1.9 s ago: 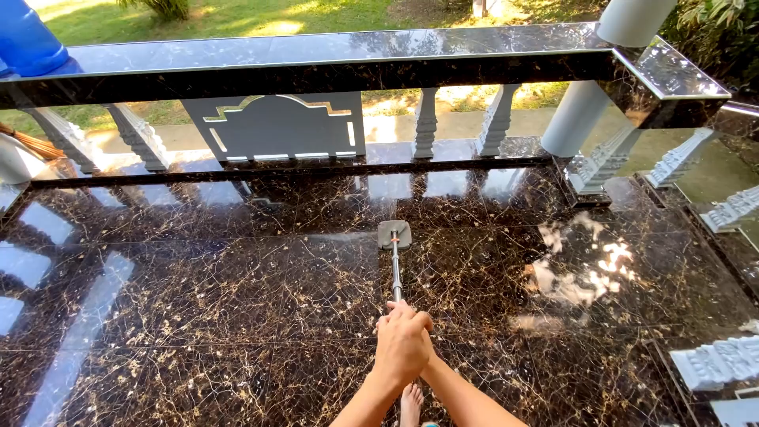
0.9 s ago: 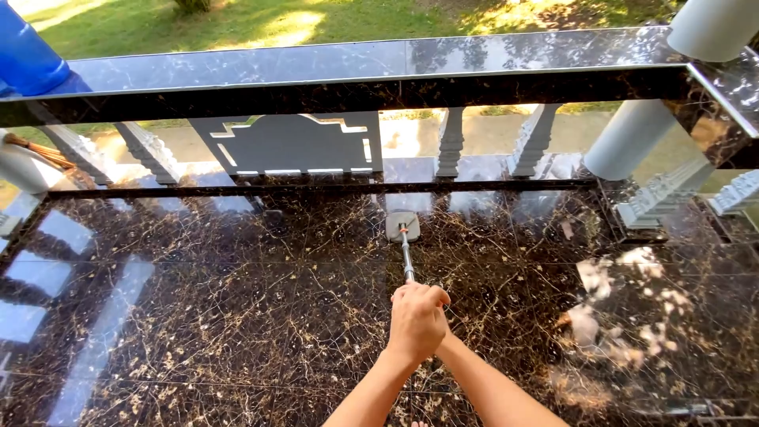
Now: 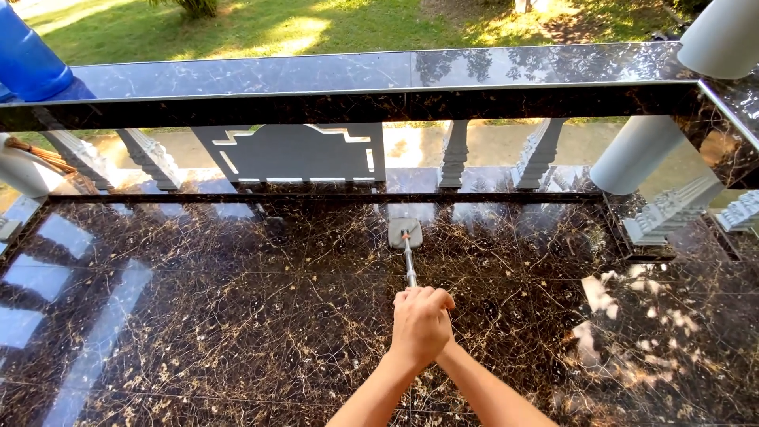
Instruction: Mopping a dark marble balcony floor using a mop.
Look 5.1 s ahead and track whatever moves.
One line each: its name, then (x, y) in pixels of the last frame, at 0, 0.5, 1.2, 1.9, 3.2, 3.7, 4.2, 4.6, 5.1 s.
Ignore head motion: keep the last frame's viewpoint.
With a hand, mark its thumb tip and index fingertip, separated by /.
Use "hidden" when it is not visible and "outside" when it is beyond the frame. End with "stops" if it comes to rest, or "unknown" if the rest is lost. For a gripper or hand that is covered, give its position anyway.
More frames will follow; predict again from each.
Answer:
mop with square gray head: (407, 241) (395, 249) (268, 412) (337, 243) (284, 378) (327, 267) (338, 220) (313, 243) (323, 216)
left hand: (440, 307)/(447, 305) (408, 331)/(419, 325) outside (360, 313)/(369, 314) outside (344, 359)/(356, 350) (342, 293)/(351, 290) (330, 284)/(346, 280) (331, 296)/(344, 292)
right hand: (410, 303)/(404, 300) (388, 316)/(381, 308) outside/(273, 421) (331, 326)/(334, 318) (299, 417)/(311, 407) (321, 337)/(331, 323) (330, 285)/(328, 276) (310, 283)/(309, 280) (326, 283)/(326, 267)

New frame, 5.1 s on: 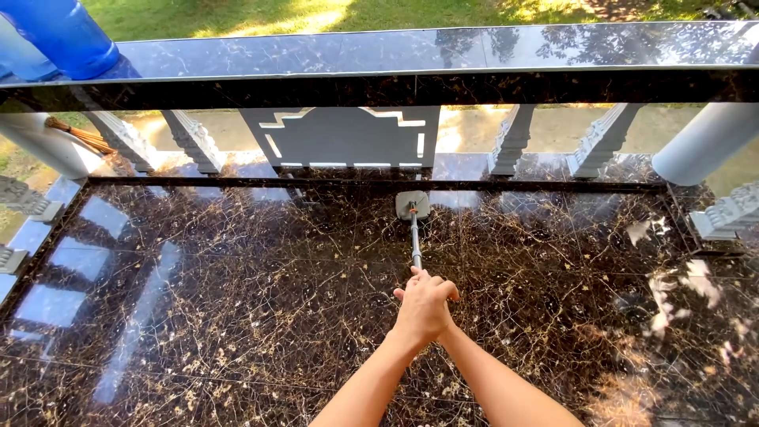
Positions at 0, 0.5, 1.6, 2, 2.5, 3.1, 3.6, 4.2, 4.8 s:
mop with square gray head: (414, 215) (347, 316) (355, 328) (375, 269) (352, 319) (359, 331) (365, 290) (351, 282) (335, 318)
left hand: (437, 300)/(451, 296) (395, 382)/(417, 373) (380, 404)/(397, 391) (404, 381)/(412, 374) (383, 374)/(407, 360) outside/(431, 412) (385, 374)/(407, 364) (389, 376)/(406, 366) (369, 391)/(402, 378)
right hand: (411, 284)/(408, 267) (338, 342)/(349, 334) (342, 368)/(342, 354) (380, 348)/(380, 330) (347, 358)/(347, 338) (363, 375)/(368, 357) (354, 347)/(357, 332) (348, 342)/(355, 331) (325, 355)/(330, 350)

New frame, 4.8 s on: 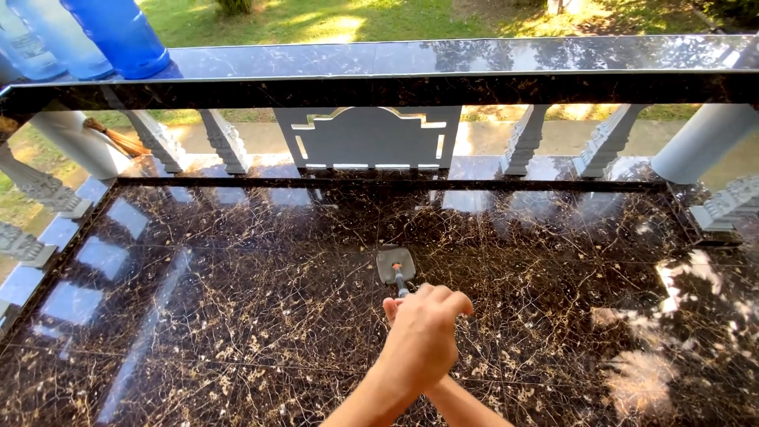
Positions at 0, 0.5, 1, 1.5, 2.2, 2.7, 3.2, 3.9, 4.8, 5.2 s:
mop with square gray head: (396, 269) (372, 246) (342, 277) (351, 254) (343, 259) (360, 227) (318, 242) (299, 238) (277, 251) (314, 229)
left hand: (437, 323)/(467, 310) (401, 331)/(413, 323) (359, 328)/(380, 310) (371, 347)/(384, 336) (351, 304)/(374, 287) (378, 303)/(390, 297) (324, 286)/(340, 276) (304, 283)/(322, 271) (315, 240)/(324, 241) (333, 250)/(338, 250)
right hand: (382, 307)/(385, 306) (370, 312)/(373, 300) (326, 322)/(329, 310) (347, 320)/(354, 309) (327, 313)/(327, 296) (365, 288)/(359, 278) (338, 265)/(333, 253) (302, 277)/(298, 273) (291, 274)/(299, 258) (328, 258)/(324, 252)

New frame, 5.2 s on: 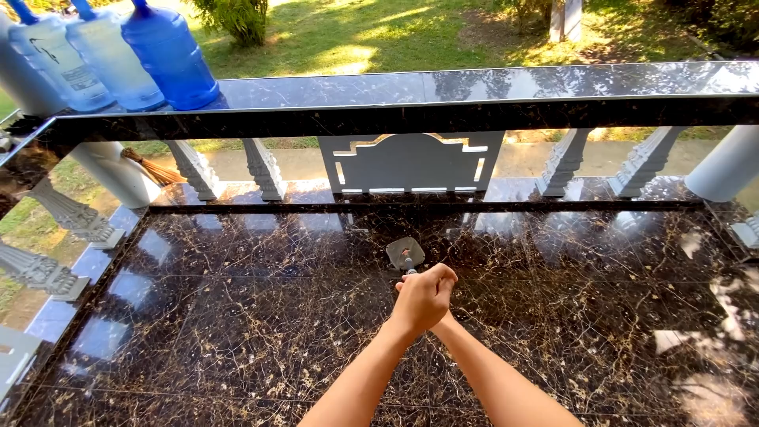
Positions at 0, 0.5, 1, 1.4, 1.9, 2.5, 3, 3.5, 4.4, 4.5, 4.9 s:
mop with square gray head: (407, 255) (396, 283) (397, 294) (400, 265) (382, 286) (360, 273) (356, 272) (345, 293) (356, 237) (357, 238) (350, 254)
left hand: (448, 277)/(452, 277) (461, 289)/(444, 304) (451, 313)/(439, 335) (431, 325)/(420, 337) (432, 291)/(422, 311) (408, 316)/(390, 333) (387, 309)/(381, 320) (380, 320)/(367, 342) (383, 288)/(378, 298) (381, 288)/(378, 297) (371, 276)/(367, 294)
right hand: (410, 284)/(405, 277) (405, 299)/(411, 292) (400, 315)/(407, 314) (394, 313)/(396, 313) (392, 299)/(392, 304) (368, 298)/(373, 308) (367, 301)/(363, 296) (355, 312)/(366, 324) (361, 279)/(360, 283) (358, 284)/(359, 282) (345, 284)/(352, 288)

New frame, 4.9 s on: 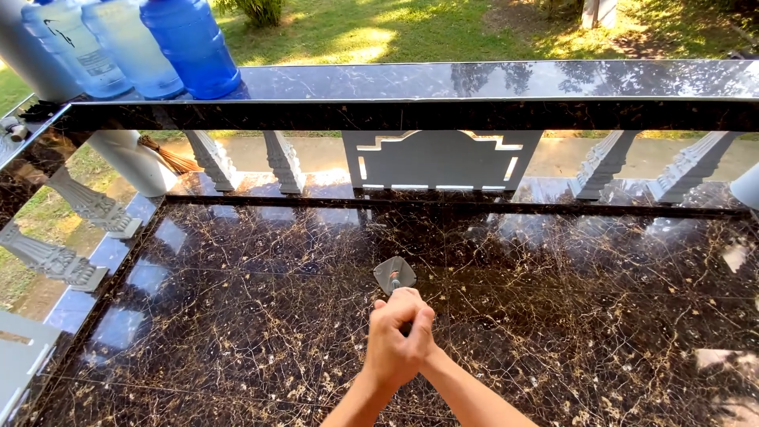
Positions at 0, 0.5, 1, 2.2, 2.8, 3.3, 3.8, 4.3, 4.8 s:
mop with square gray head: (395, 276) (378, 232) (329, 249) (322, 221) (311, 300) outside outside (327, 339) outside
left hand: (428, 311)/(422, 330) (414, 305)/(404, 311) (357, 291)/(343, 303) (344, 282)/(338, 290) (329, 390)/(320, 397) outside outside outside outside
right hand: (385, 303)/(392, 308) (378, 290)/(386, 294) (326, 286)/(331, 280) (333, 264)/(330, 268) (313, 359)/(317, 355) outside outside outside outside

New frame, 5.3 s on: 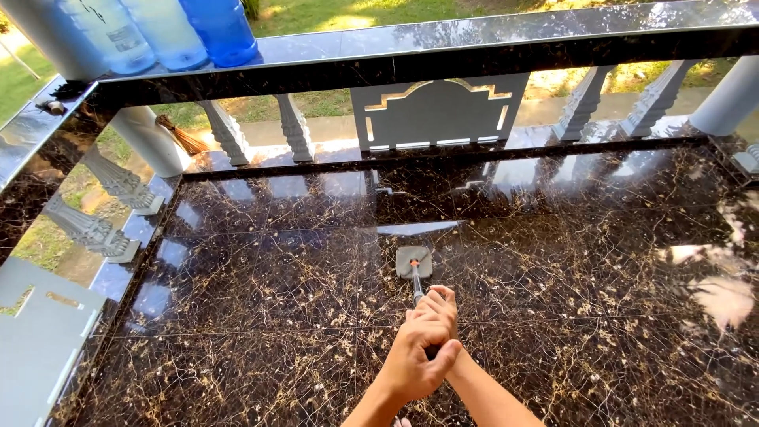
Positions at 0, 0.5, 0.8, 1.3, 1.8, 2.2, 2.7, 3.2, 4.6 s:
mop with square gray head: (415, 266) (413, 212) (416, 227) (483, 351) (528, 408) (493, 318) (462, 226) (466, 225) (585, 323)
left hand: (456, 347)/(432, 354) (441, 305)/(429, 312) (442, 300)/(433, 308) (542, 417)/(532, 420) outside (547, 413)/(535, 422) (492, 308)/(481, 313) (505, 299)/(494, 311) outside
right hand: (406, 309)/(418, 318) (412, 288)/(411, 283) (405, 289)/(410, 286) (457, 383)/(469, 378) (490, 424)/outside (467, 360)/(481, 372) (456, 294)/(457, 289) (458, 296)/(470, 291) (561, 374)/(575, 385)

